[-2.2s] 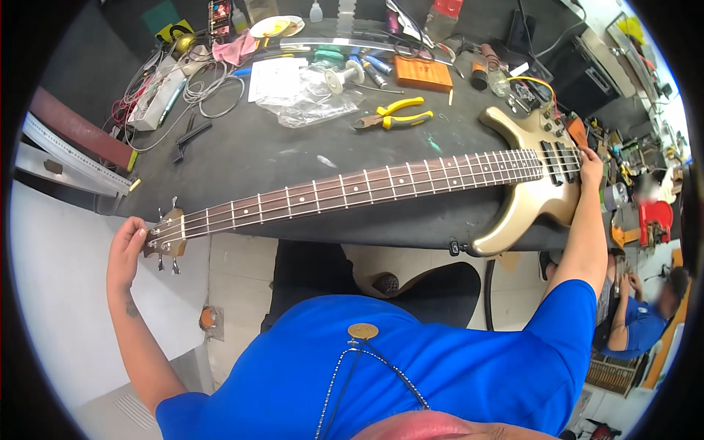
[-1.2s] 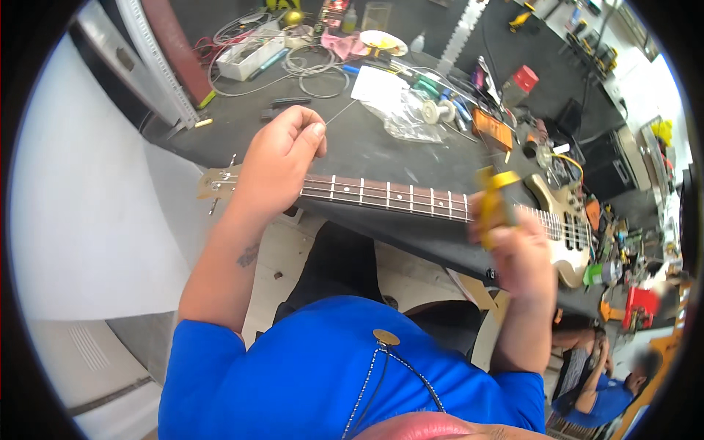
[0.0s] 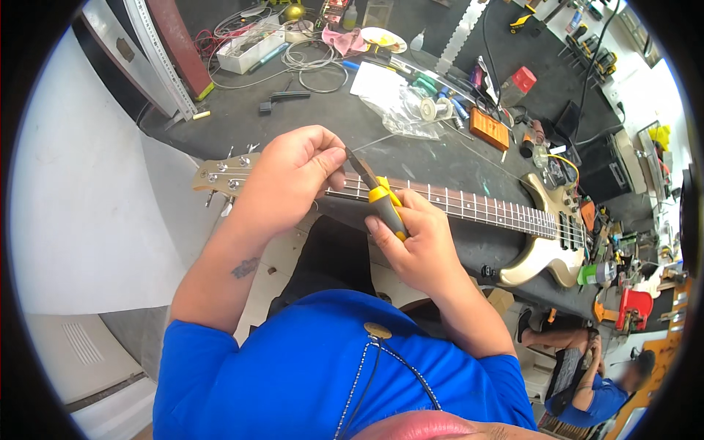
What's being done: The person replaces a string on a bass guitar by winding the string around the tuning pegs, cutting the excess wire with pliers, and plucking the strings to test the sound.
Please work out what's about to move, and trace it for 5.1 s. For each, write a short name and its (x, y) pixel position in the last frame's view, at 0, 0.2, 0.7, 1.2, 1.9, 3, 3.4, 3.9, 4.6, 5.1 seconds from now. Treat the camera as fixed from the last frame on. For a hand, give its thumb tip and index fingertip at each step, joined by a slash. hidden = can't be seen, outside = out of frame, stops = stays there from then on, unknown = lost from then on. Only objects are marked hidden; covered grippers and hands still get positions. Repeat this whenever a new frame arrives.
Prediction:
gold bass guitar: (484, 209) (484, 209) (484, 209) (484, 209) (484, 209) (548, 229) (537, 222) (470, 220) (444, 219) (446, 220)
yellow-handled cutting pliers: (381, 196) (374, 191) (384, 94) (394, 98) stops
thin metal bass string: (394, 135) (451, 138) (451, 138) (483, 139) (505, 182) hidden hidden (593, 259) (555, 236) (555, 232)
left hand: (343, 149)/(345, 158) (329, 138)/(330, 148) (291, 57)/(294, 46) (238, 148)/(253, 127) (283, 217)/(303, 196) (418, 232)/(450, 208) (453, 210)/(472, 183) (331, 209)/(370, 174) (311, 207)/(344, 173) (311, 210)/(345, 172)
right hand: (369, 227)/(378, 220) (364, 221)/(379, 225) (387, 117)/(403, 112) (338, 142)/(328, 135) (380, 166)/(371, 152) (493, 98)/(492, 88) (669, 309)/(671, 293) (603, 278)/(602, 268) (555, 238)/(554, 232) (554, 241)/(552, 235)

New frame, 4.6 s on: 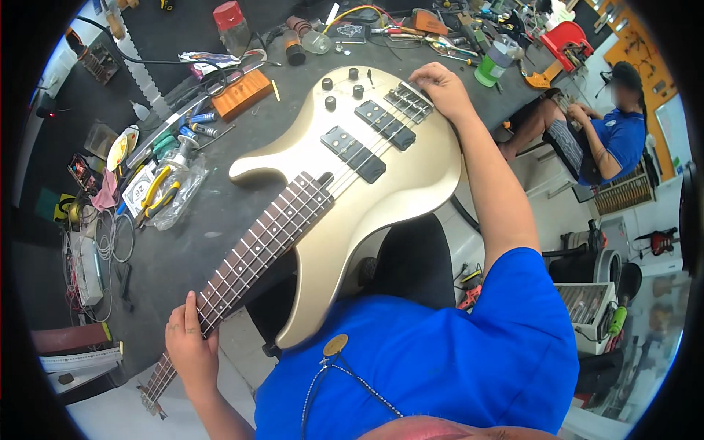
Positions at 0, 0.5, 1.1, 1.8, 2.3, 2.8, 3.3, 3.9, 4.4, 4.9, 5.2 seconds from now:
gold bass guitar: (275, 229) (276, 229) (267, 226) (270, 223) (250, 227) (262, 229) (284, 218) (275, 228) (278, 228) (279, 221) (286, 207)
thin metal bass string: (414, 82) (407, 81) (412, 87) (470, 124) (391, 94) (244, 202) (231, 251) (222, 262) (233, 248) (232, 234) (231, 217)
left hand: (210, 327)/(190, 292) (212, 329)/(189, 292) (285, 139)/(282, 119) (385, 88)/(376, 84) (365, 92)/(349, 88) (129, 384)/(121, 383) (137, 435)/(139, 432) (155, 414)/(157, 409) (154, 417)/(155, 408) (150, 414)/(147, 404) (145, 413)/(145, 402)
right hand: (418, 81)/(411, 78) (418, 87)/(410, 84) (423, 91)/(411, 87) (417, 91)/(405, 86) (419, 87)/(412, 79) (420, 86)/(420, 78) (432, 82)/(432, 71) (425, 83)/(415, 78) (426, 92)/(424, 87) (445, 127)/(462, 133) (458, 128)/(452, 135)

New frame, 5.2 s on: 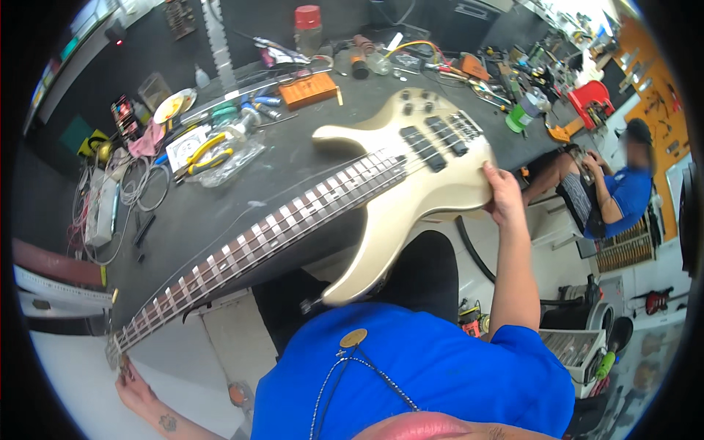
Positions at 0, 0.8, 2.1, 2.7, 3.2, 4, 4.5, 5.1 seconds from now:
gold bass guitar: (336, 194) (234, 259) (176, 305) (176, 305) (176, 305) (176, 305) (222, 308) (211, 290)
thin metal bass string: (259, 206) (223, 236) (175, 279) (177, 278) (128, 302) (135, 309) (136, 304) (209, 260)
left hand: (119, 371)/(121, 361) (110, 332)/(115, 330) (119, 309)/(118, 303) (119, 301)/(121, 296) (130, 305)/(129, 298) (133, 315)/(133, 308) (135, 313)/(134, 303) (166, 337)/(134, 306)
right hand: (485, 161)/(478, 169) (274, 225)/(256, 210) (118, 288)/(113, 279) (112, 293)/(111, 285) (122, 300)/(120, 292) (139, 304)/(135, 304) (152, 307)/(141, 299) (171, 312)/(150, 309)

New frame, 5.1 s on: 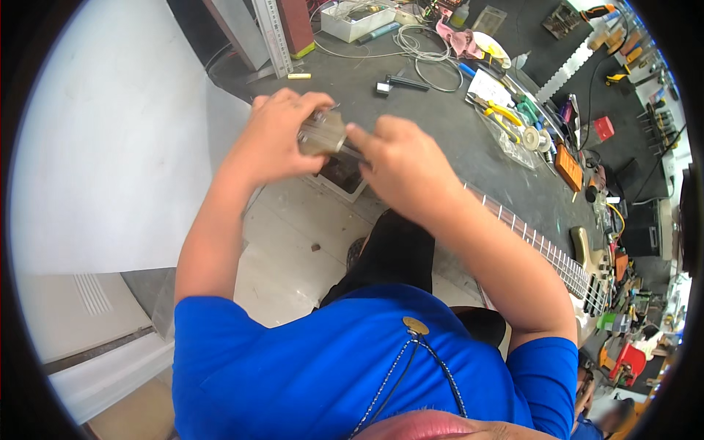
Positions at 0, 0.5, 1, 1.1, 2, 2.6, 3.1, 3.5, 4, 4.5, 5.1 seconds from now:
gold bass guitar: (533, 239) (495, 265) (510, 290) (512, 292) (489, 300) (494, 297) stops
black string winder: (401, 84) (401, 84) (401, 84) (421, 83) (278, 194) (296, 203) (278, 204) (285, 211) (272, 211) (281, 211) (307, 216)
thin metal bass string: (479, 188) (451, 231) (455, 263) (451, 265) (441, 273) stops
left hand: (316, 161)/(331, 104) (290, 232)/(304, 166) (393, 77)/(389, 67) (408, 77)/(404, 67) (280, 185)/(296, 160) (302, 209)/(307, 189) (290, 199)/(291, 176) (302, 209)/(297, 197) (283, 212)/(285, 200) (287, 202)/(286, 193) (312, 209)/(315, 200)
right hand: (372, 159)/(354, 130) (357, 240)/(337, 200) (349, 276)/(332, 246) (348, 280)/(329, 248) (353, 296)/(333, 271) (360, 297)/(331, 267) (359, 299)/(331, 270) stops

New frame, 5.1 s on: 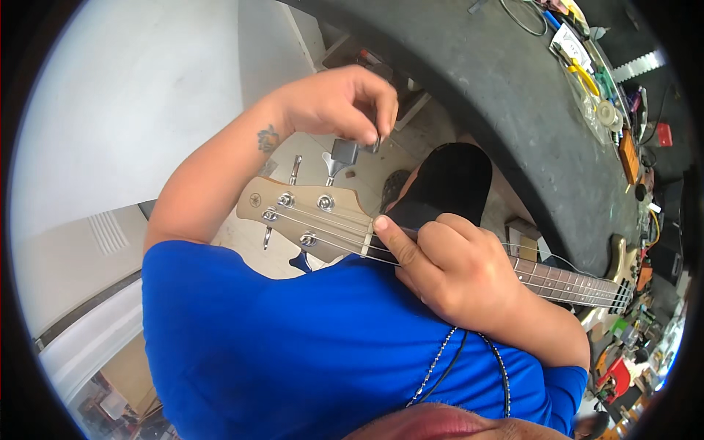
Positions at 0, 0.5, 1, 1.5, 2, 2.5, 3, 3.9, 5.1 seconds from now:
gold bass guitar: (559, 284) (559, 279) (562, 277) (560, 279) (563, 276) (557, 276) (561, 276) (565, 274) (565, 271)
black string winder: (362, 145) (334, 143) (320, 129) (370, 149) (374, 145) (361, 149) (324, 134) (353, 145) (352, 142)
left hand: (367, 137)/(370, 126) (335, 145)/(340, 133) (317, 126)/(321, 119) (374, 147)/(371, 138) (369, 137)/(373, 137) (364, 147)/(372, 143) (334, 139)/(338, 135) (353, 139)/(354, 138) (357, 138)/(355, 137)

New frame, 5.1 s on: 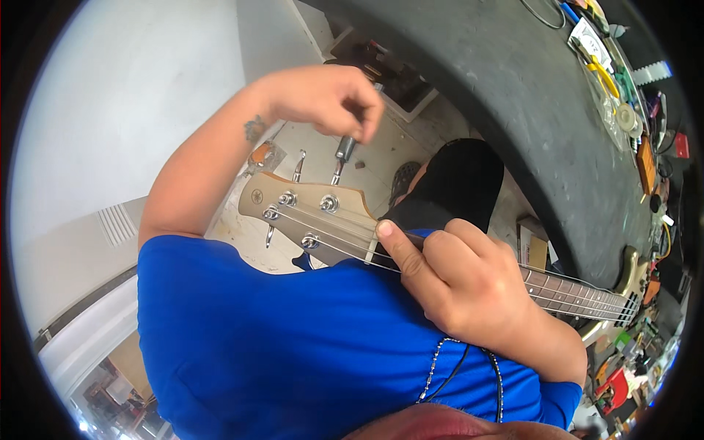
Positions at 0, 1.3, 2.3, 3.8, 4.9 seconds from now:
gold bass guitar: (570, 296) (569, 297) (574, 297) (598, 301) (598, 302)
black string winder: (350, 140) (373, 140) (326, 125) (298, 105) (295, 112)
thin metal bass string: (535, 268) (537, 268) (537, 272) (566, 274) (555, 279)
left hand: (355, 135)/(354, 134) (384, 141)/(375, 136) (329, 129)/(342, 127) (291, 115)/(291, 104) (292, 114)/(291, 105)
right hand: (424, 265)/(392, 228) (421, 252)/(403, 226) (420, 261)/(396, 228) (370, 267)/(385, 235) (390, 267)/(395, 233)

